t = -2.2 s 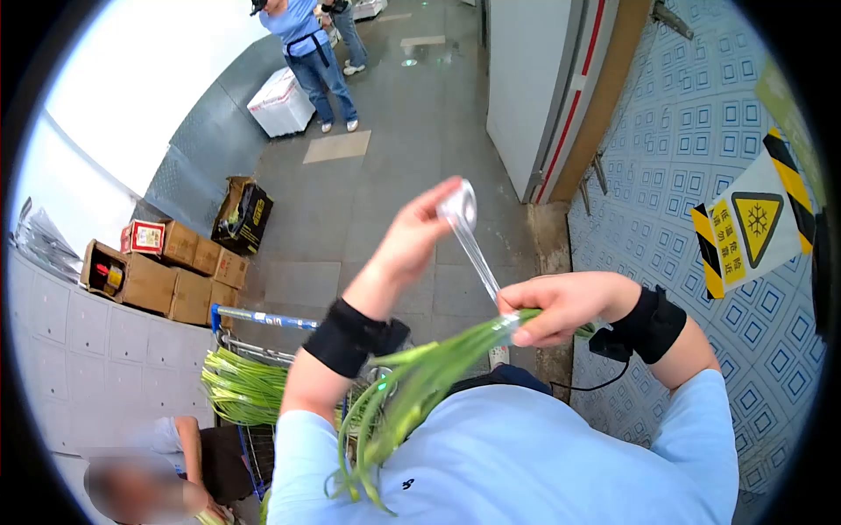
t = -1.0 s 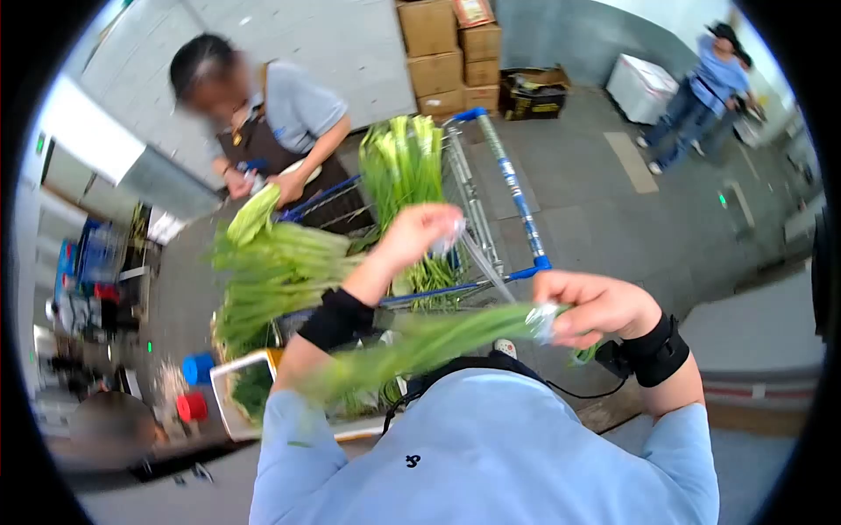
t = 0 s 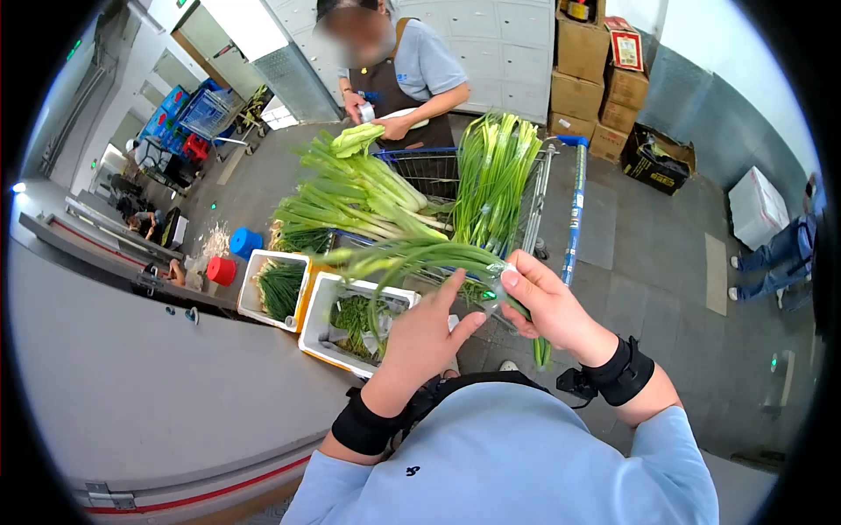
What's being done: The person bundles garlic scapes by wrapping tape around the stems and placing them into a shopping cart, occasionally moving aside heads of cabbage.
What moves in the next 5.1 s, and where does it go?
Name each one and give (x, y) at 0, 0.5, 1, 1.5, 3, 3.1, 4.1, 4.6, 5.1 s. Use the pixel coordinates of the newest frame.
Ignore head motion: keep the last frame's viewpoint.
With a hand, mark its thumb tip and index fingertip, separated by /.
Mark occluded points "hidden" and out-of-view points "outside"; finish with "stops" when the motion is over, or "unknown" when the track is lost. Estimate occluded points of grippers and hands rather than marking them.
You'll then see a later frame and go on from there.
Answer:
roll of clear tape: (453, 324) (504, 335) hidden hidden hidden (517, 259) (419, 337) (480, 324) (424, 289)
taped bundle of garlic scapes: (473, 262) (510, 269) (724, 281) (637, 252) (575, 235) (615, 221) (547, 222) (527, 202) (457, 208)
left hand: (476, 310)/(462, 293) (514, 315)/(511, 318) (411, 352)/(406, 353) (583, 306)/(573, 301) (564, 261)/(572, 252) (531, 245)/(532, 235) (437, 329)/(453, 316) (511, 319)/(549, 286) (459, 258)/(472, 265)
right hand: (506, 271)/(505, 288) (535, 262)/(528, 291) (758, 250)/(730, 236) (683, 270)/(614, 244) (572, 264)/(607, 216) (612, 238)/(626, 202) (602, 135)/(580, 160) (672, 162)/(636, 181) (499, 280)/(518, 259)

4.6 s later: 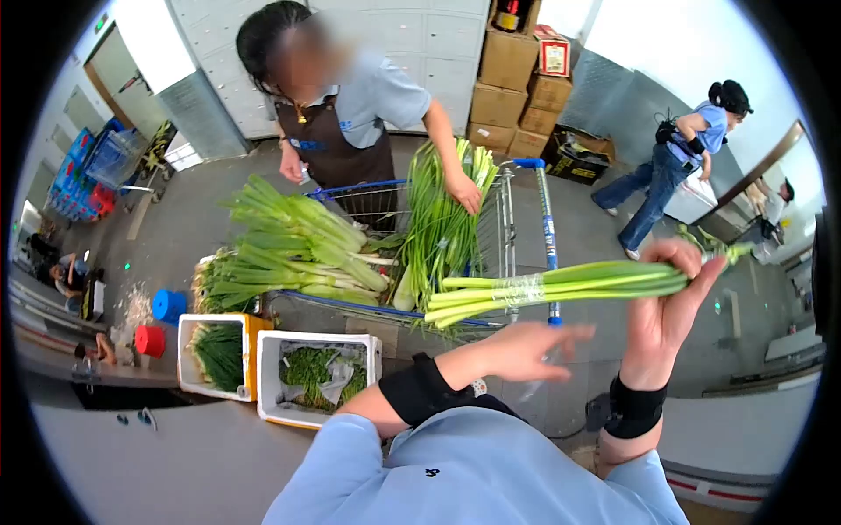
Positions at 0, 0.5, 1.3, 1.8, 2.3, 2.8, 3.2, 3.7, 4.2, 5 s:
roll of clear tape: (530, 387) (489, 379) (339, 329) (356, 341) hidden hidden hidden hidden hidden (339, 275)
taped bundle of garlic scapes: (591, 280) (520, 285) (488, 221) (499, 192) (464, 208) (377, 267) (359, 255) (345, 287) (363, 278) (334, 266)
taped bundle of garlic scapes: hidden hidden hidden hidden (452, 155) (475, 189) (463, 148) (476, 190) (469, 163) (332, 246)
bunch of loose garlic scapes: hidden hidden hidden hidden hidden hidden hidden hidden (415, 180) (439, 213)
left hand: (561, 376)/(585, 337) (534, 346)/(534, 344) (322, 294)/(328, 288) (336, 322)/(338, 321) (455, 225)/(442, 213) (408, 240)/(404, 242) (413, 237)/(402, 222) (370, 252)/(364, 241) (383, 248)/(384, 246) (317, 242)/(323, 251)
right hand: (721, 256)/(696, 269) (614, 373)/(596, 338) (478, 115)/(482, 135) (498, 126)/(502, 137) (437, 183)/(443, 183) (470, 185)/(483, 184) (391, 221)/(393, 196) (469, 188)/(487, 181) (455, 186)/(468, 167) (421, 210)/(430, 204)

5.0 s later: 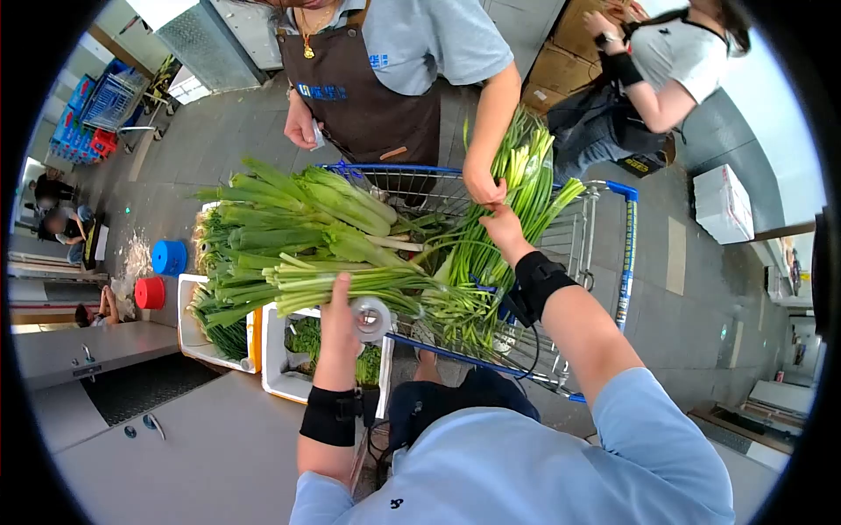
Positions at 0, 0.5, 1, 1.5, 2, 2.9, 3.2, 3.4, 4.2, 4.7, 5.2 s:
roll of clear tape: (371, 319) (351, 314) (356, 272) hidden hidden (570, 505) (543, 501) (523, 496) (420, 462) (537, 492) (547, 485)
taped bundle of garlic scapes: (361, 285) (349, 289) (359, 248) (377, 257) (377, 257) hidden hidden hidden hidden hidden hidden
taped bundle of garlic scapes: (361, 274) (346, 278) (362, 239) (382, 248) (382, 248) hidden hidden hidden hidden hidden hidden
bunch of loose garlic scapes: (499, 223) (486, 224) (558, 225) (700, 340) (699, 422) (698, 390) (637, 402) (650, 399) (702, 475) (629, 454) (635, 436)
single garlic scape: hidden hidden hidden hidden hidden (605, 447) (588, 387) (606, 395) (672, 446) (572, 453) (569, 448)
single garlic scape: hidden hidden hidden hidden hidden (587, 435) (587, 435) (587, 435) (395, 451) (552, 443) (561, 431)
left hand: (342, 275)/(349, 278) (324, 272)/(337, 280) (347, 231)/(351, 244) (416, 295)/(413, 294) (443, 287)/(437, 293) (598, 485)/(585, 478) (565, 439)/(545, 437) (571, 427)/(551, 423) (439, 436)/(441, 434) (574, 472)/(570, 458) (592, 459)/(584, 458)
right hand: (479, 218)/(490, 208) (473, 203)/(482, 209) (542, 223)/(548, 229) (734, 328)/(723, 342) (744, 432)/(733, 444) (705, 399)/(689, 389) (636, 412)/(627, 406) (628, 416)/(632, 407) (655, 477)/(668, 470) (573, 484)/(587, 476) (589, 468)/(595, 454)

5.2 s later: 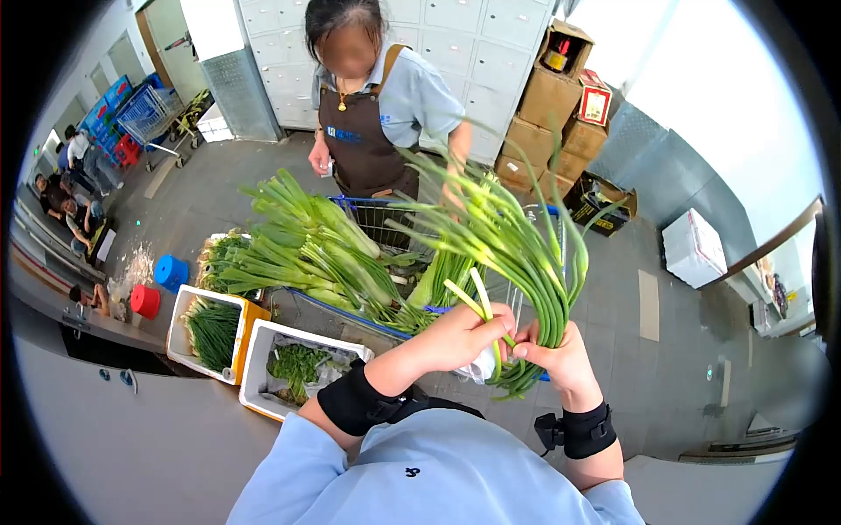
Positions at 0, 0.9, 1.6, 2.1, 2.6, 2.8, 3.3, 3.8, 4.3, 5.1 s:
roll of clear tape: (480, 365) (427, 315) (415, 301) (408, 293) (439, 311) (446, 321) (453, 337) (469, 337) (468, 312) (452, 243)
bunch of loose garlic scapes: (552, 315) (450, 269) (423, 276) (394, 268) (437, 252) (451, 265) (489, 278) (507, 285) (499, 256) (626, 243)
bunch of loose garlic scapes: hidden hidden hidden hidden hidden hidden (460, 267) (473, 279) (466, 254) (440, 194)
left hand: (511, 324)/(510, 338) (409, 275)/(423, 230) (437, 300)/(430, 247) (396, 269)/(394, 250) (458, 272)/(458, 259) (471, 292)/(476, 266) (486, 317)/(493, 286) (500, 312)/(508, 290) (494, 283)/(499, 262) (474, 201)/(469, 208)
right hand: (517, 349)/(520, 337) (548, 237)/(530, 255) (495, 241)/(482, 249) (451, 250)/(443, 254) (449, 272)/(459, 241) (466, 269)/(467, 252) (500, 270)/(502, 261) (507, 284)/(509, 274) (495, 267)/(505, 261) (663, 190)/(659, 212)

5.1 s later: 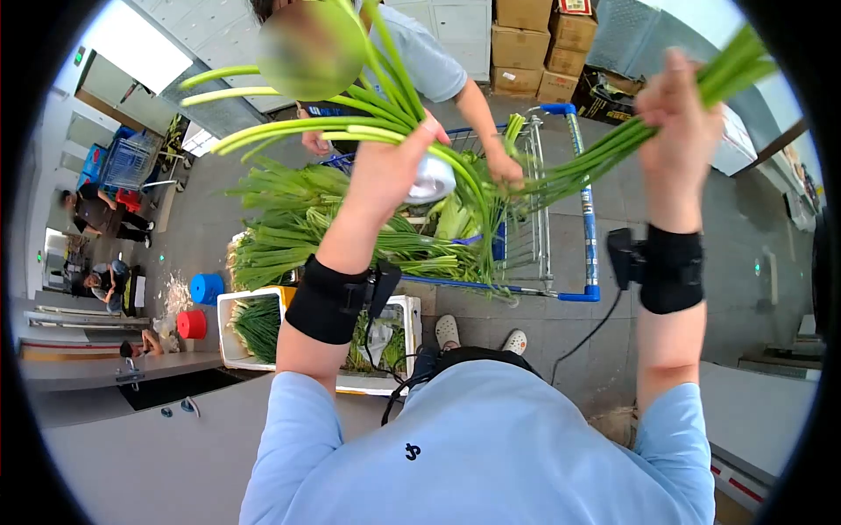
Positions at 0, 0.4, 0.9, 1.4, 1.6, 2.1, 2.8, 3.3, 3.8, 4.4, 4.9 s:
roll of clear tape: (427, 179) (452, 173) (381, 98) (355, 227) (345, 267) (344, 267) (459, 250) (475, 206) hidden hidden hidden
bunch of loose garlic scapes: (644, 131) (757, 189) (790, 237) (450, 73) (439, 173) (420, 124) (444, 187) (673, 183) (789, 302) (733, 289) (707, 276)
bunch of loose garlic scapes: (394, 129) (405, 130) (287, 48) (303, 215) (306, 257) (311, 258) (403, 203) (458, 158) (541, 146) (490, 273) (495, 282)
left hand: (436, 123)/(436, 132) (456, 132)/(451, 138) (365, 21)/(371, 38) (311, 193)/(314, 193) (308, 243)/(310, 238) (316, 241)/(318, 238) (469, 219)/(466, 196) (499, 181)/(491, 172) (525, 147)/(529, 136) (492, 260)/(494, 260) (493, 272)/(503, 267)

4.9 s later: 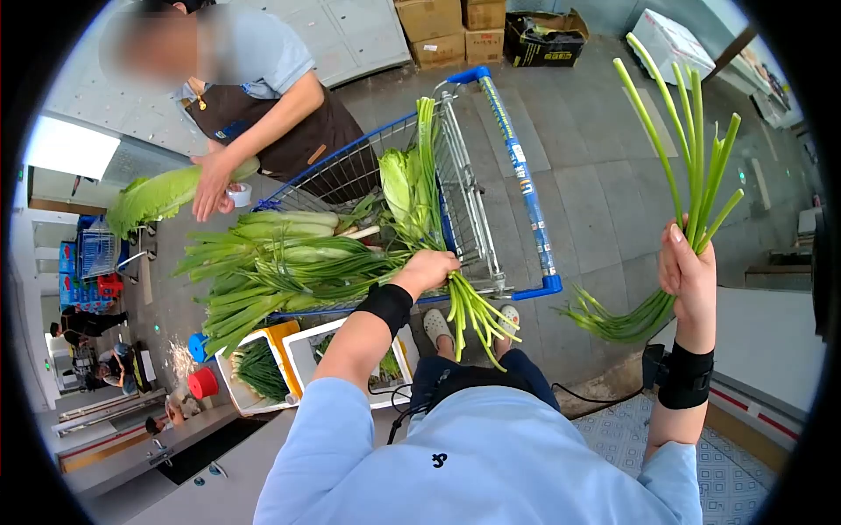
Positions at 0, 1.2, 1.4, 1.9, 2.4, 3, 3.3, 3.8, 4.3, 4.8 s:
roll of clear tape: hidden (621, 433) (670, 419) (668, 431) (686, 440) (690, 431) (696, 422) (681, 423) (682, 417) (675, 426)
bunch of loose garlic scapes: (687, 256) (660, 413) (686, 426) (708, 414) (710, 408) (710, 406) (711, 400) (716, 403) (717, 397) (734, 393)
bunch of loose garlic scapes: (453, 282) (502, 331) stops
left hand: (444, 278)/(453, 269) (651, 388)/(658, 349) (708, 387)/(714, 339) (692, 429)/(710, 385) (719, 416)/(724, 406) (720, 396)/(720, 397) (726, 389)/(723, 389) (712, 395)/(715, 385) (709, 397)/(704, 392) (703, 410)/(699, 398)
right hand: (674, 224)/(667, 236) (633, 415)/(623, 405) (660, 429)/(652, 418) (699, 419)/(699, 407) (693, 417)/(693, 406) (709, 421)/(703, 413) (729, 422)/(721, 417) (740, 404)/(736, 389) (742, 400)/(739, 378) (748, 403)/(754, 390)

